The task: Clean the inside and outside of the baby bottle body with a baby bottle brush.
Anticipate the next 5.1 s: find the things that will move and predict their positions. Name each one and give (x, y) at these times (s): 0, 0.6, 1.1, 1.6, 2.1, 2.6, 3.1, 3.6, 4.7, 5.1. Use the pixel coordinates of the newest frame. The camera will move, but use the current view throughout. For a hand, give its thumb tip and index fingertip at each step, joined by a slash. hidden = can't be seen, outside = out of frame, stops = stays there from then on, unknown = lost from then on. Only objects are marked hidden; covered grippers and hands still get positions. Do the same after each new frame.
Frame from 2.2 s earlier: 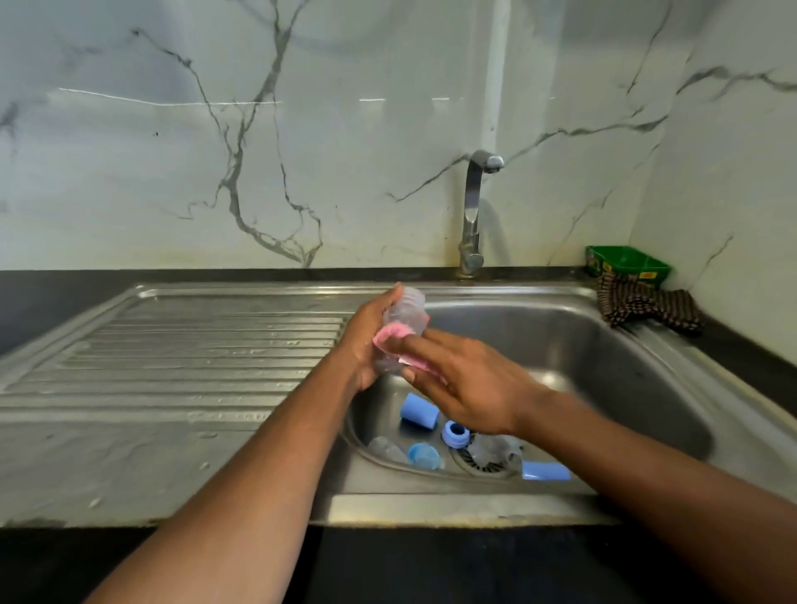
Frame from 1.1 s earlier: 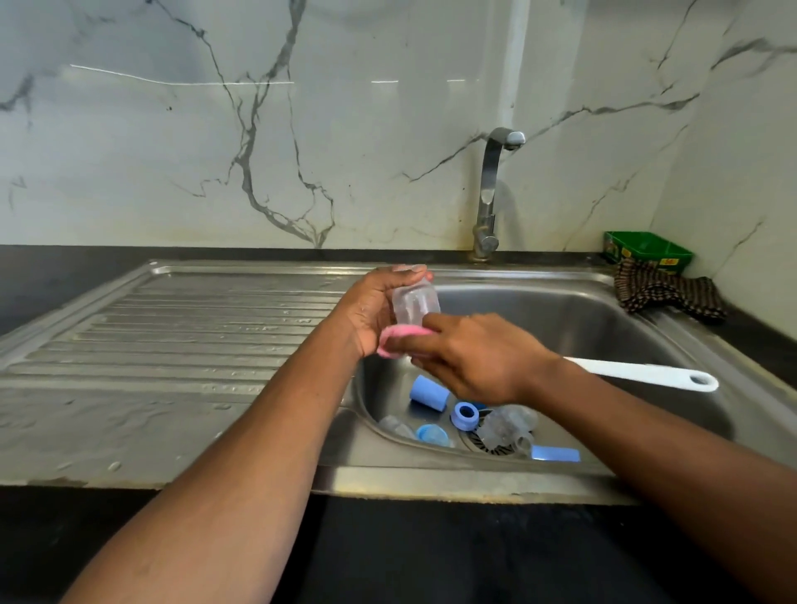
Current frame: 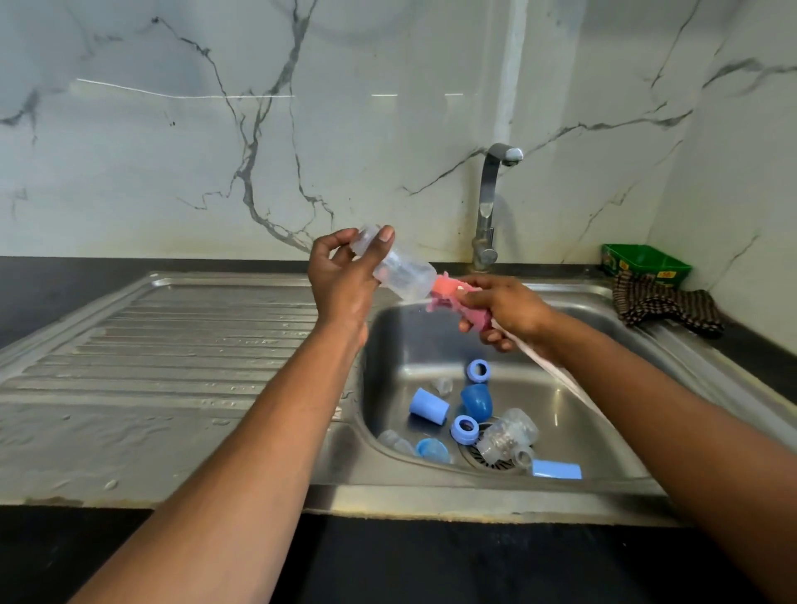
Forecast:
clear baby bottle body: (398, 268) (441, 279) (438, 290) (415, 290) (432, 326) (425, 311) (430, 307) (443, 313) (430, 326) (421, 329)
pink sponge bottle brush with white handle: (458, 299) (475, 303) (468, 254) (439, 261) (448, 289) (451, 279) (464, 275) (472, 262) (466, 299) (450, 319)
left hand: (391, 238)/(359, 238) (444, 263)/(413, 242) (442, 254)/(416, 243) (403, 248)/(401, 242) (418, 260)/(442, 287) (424, 259)/(428, 279) (417, 265)/(442, 279) (472, 297)/(471, 288) (443, 360)/(436, 310) (436, 355)/(428, 315)
right hand: (462, 291)/(447, 290) (465, 290)/(460, 304) (455, 264)/(448, 238) (430, 270)/(429, 234) (437, 285)/(433, 259) (444, 276)/(439, 252) (461, 270)/(457, 251) (469, 267)/(458, 257) (457, 299)/(450, 290) (431, 321)/(421, 313)

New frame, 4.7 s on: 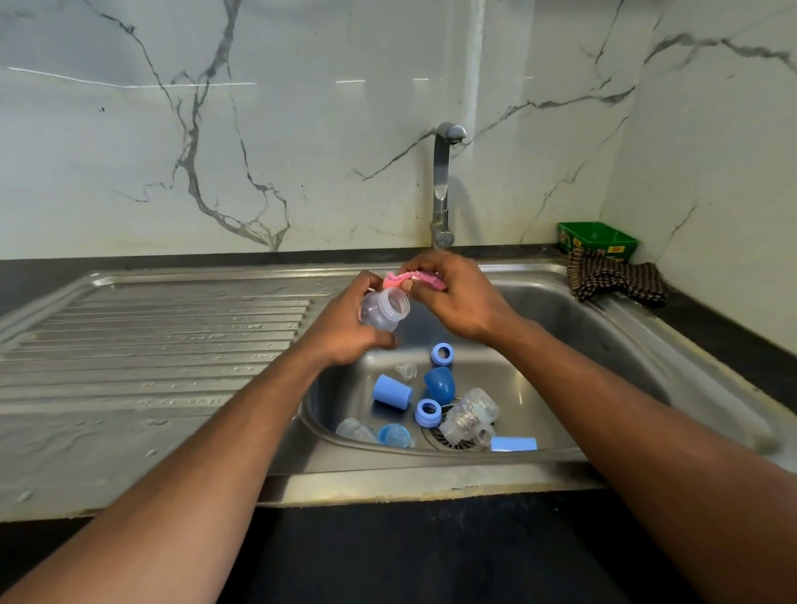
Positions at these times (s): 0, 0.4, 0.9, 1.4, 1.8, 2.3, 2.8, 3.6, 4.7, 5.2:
clear baby bottle body: (382, 310) (373, 314) (399, 317) (371, 311) (369, 323) (358, 308) (372, 288) (379, 275) (381, 284) (385, 287)
pink sponge bottle brush with white handle: (415, 280) (395, 300) (418, 276) (407, 300) (405, 320) (385, 306) (380, 288) (383, 273) (384, 280) (383, 284)
left hand: (396, 343)/(387, 293) (389, 339)/(379, 299) (406, 349)/(404, 295) (378, 343)/(374, 295) (373, 351)/(375, 307) (356, 325)/(351, 287) (401, 314)/(373, 267) (351, 236)/(345, 265) (375, 270)/(362, 260) (362, 238)/(347, 276)
right hand: (405, 281)/(399, 272) (374, 303)/(367, 296) (410, 280)/(400, 271) (392, 313)/(407, 302) (422, 328)/(415, 307) (416, 320)/(439, 317) (418, 295)/(457, 301) (436, 291)/(442, 327) (426, 298)/(424, 327) (428, 295)/(433, 328)

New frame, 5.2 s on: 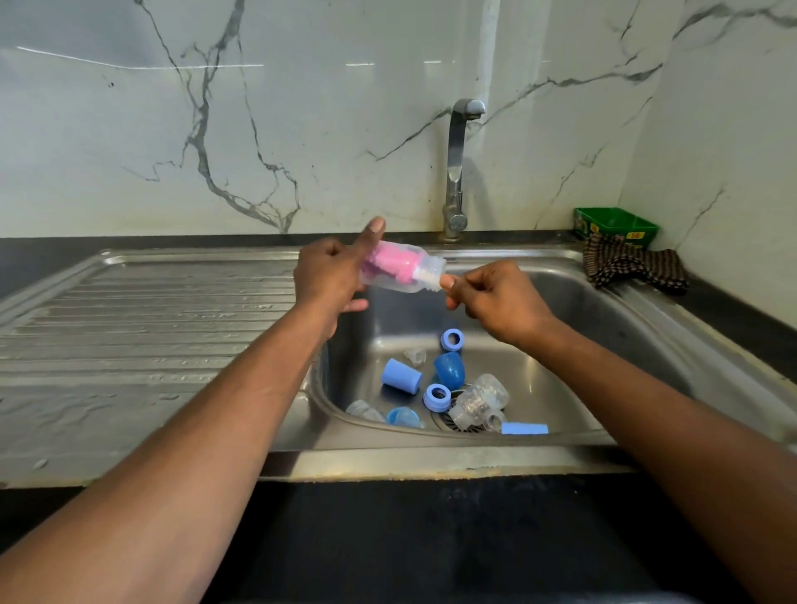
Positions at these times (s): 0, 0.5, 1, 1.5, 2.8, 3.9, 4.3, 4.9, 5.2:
clear baby bottle body: (398, 266) (408, 270) (402, 267) (404, 270) (390, 267) (354, 237) (359, 240) (355, 241) (377, 250)
left hand: (377, 214)/(360, 254) (378, 256)/(375, 246) (385, 254)/(379, 233) (384, 256)/(379, 247) (386, 238)/(381, 253) (361, 211)/(334, 214) (373, 218)/(338, 214) (362, 212)/(327, 217) (385, 224)/(353, 225)
right hand: (442, 275)/(447, 308) (451, 277)/(455, 312) (446, 282)/(441, 316) (446, 281)/(447, 314) (425, 284)/(430, 310) (435, 290)/(440, 299) (439, 306)/(449, 300) (441, 300)/(448, 300) (442, 300)/(451, 302)

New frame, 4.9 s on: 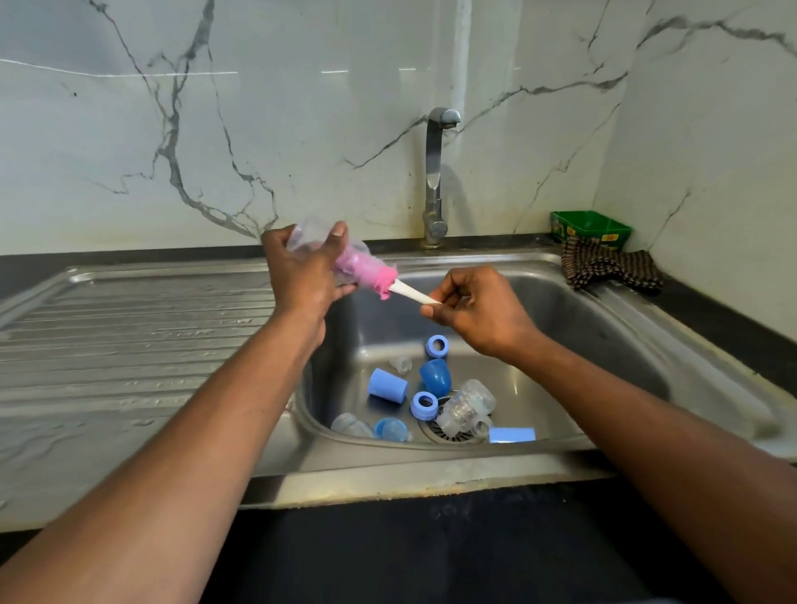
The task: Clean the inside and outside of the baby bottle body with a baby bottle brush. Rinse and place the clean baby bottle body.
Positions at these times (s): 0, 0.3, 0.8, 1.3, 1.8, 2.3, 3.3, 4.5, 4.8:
clear baby bottle body: (335, 253) (359, 262) (377, 270) (395, 252) (396, 256) (375, 285) (291, 259) (480, 271) (474, 269)
pink sponge bottle brush with white handle: (370, 273) (376, 276) (378, 274) (391, 247) (392, 251) (377, 279) (371, 288) (528, 239) (511, 229)
left hand: (341, 224)/(306, 230) (365, 236)/(333, 237) (368, 239)/(346, 248) (370, 268)/(367, 254) (365, 270)/(363, 252) (358, 259)/(347, 254) (293, 223)/(256, 244) (457, 215)/(443, 208) (445, 197)/(439, 213)
right hand: (425, 310)/(432, 309) (425, 310)/(435, 312) (424, 284)/(432, 297) (442, 270)/(437, 297) (443, 274)/(433, 303) (421, 289)/(419, 316) (425, 296)/(436, 320) (477, 262)/(496, 274) (466, 260)/(488, 268)

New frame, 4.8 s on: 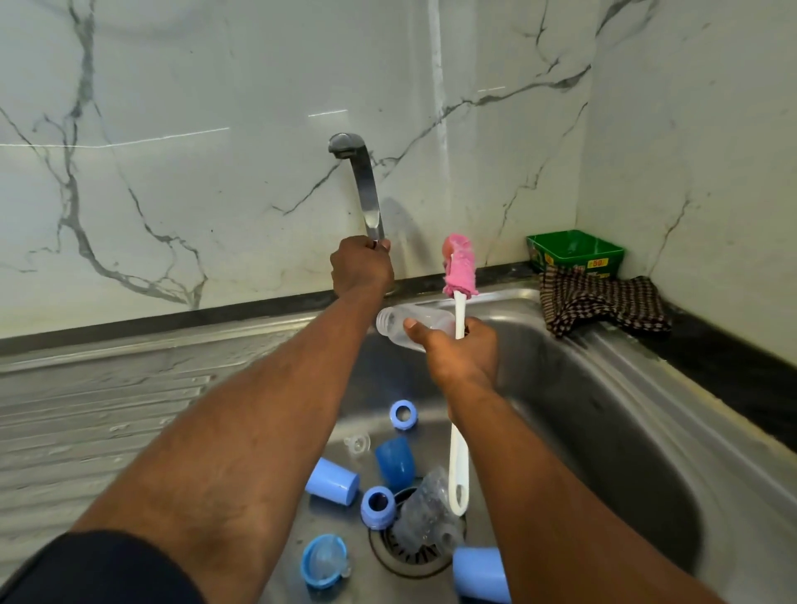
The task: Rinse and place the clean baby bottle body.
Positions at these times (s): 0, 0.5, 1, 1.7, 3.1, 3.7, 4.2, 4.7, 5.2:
clear baby bottle body: (418, 326) (409, 331) (398, 334) (377, 301) (395, 351) (393, 348) (337, 326) (41, 494) outside
pink sponge bottle brush with white handle: (460, 271) (448, 272) (438, 278) (438, 284) (421, 292) (419, 292) (392, 317) (224, 465) outside
chrome faucet handle: (380, 259) (381, 269) (380, 271) hidden (381, 275) stops
left hand: (383, 238)/(382, 256) (381, 239)/(377, 253) (379, 250)/(373, 259) (353, 261)/(371, 295) (400, 314)/(397, 322) (418, 348)/(392, 324) (333, 395)/(355, 383) outside/(69, 400) outside
right hand: (406, 316)/(437, 323) (399, 324)/(431, 325) (393, 323)/(421, 332) (425, 307)/(423, 336) (434, 342)/(431, 340) (433, 342)/(429, 340) (432, 329)/(439, 340) (301, 455)/(327, 438) outside

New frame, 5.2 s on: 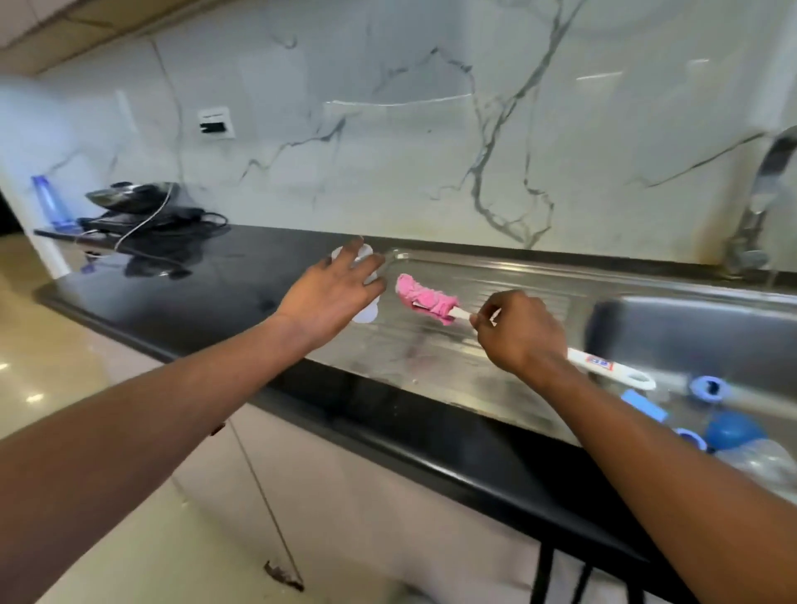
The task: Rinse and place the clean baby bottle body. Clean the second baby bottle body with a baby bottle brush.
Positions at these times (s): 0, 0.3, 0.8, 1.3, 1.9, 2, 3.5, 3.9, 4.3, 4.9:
clear baby bottle body: (360, 286) (331, 309) (339, 320) hidden hidden hidden hidden hidden hidden hidden
pink sponge bottle brush with white handle: (428, 300) (406, 312) (412, 309) (423, 306) (727, 335) (750, 331) outside outside outside outside
clear baby bottle body: (762, 465) (762, 465) (762, 465) (762, 465) (762, 465) (762, 465) (760, 287) (767, 288) outside (773, 303)
left hand: (320, 301)/(361, 283) (304, 315)/(348, 298) (352, 327)/(380, 278) (370, 296)/(364, 251) (713, 409)/(704, 387) (722, 440)/(712, 417) (747, 271)/(772, 294) (791, 282)/(786, 294) outside outside/(770, 284)
right hand: (472, 313)/(480, 319) (452, 326)/(458, 332) (455, 321)/(463, 332) (462, 326)/(480, 332) outside outside outside outside outside outside

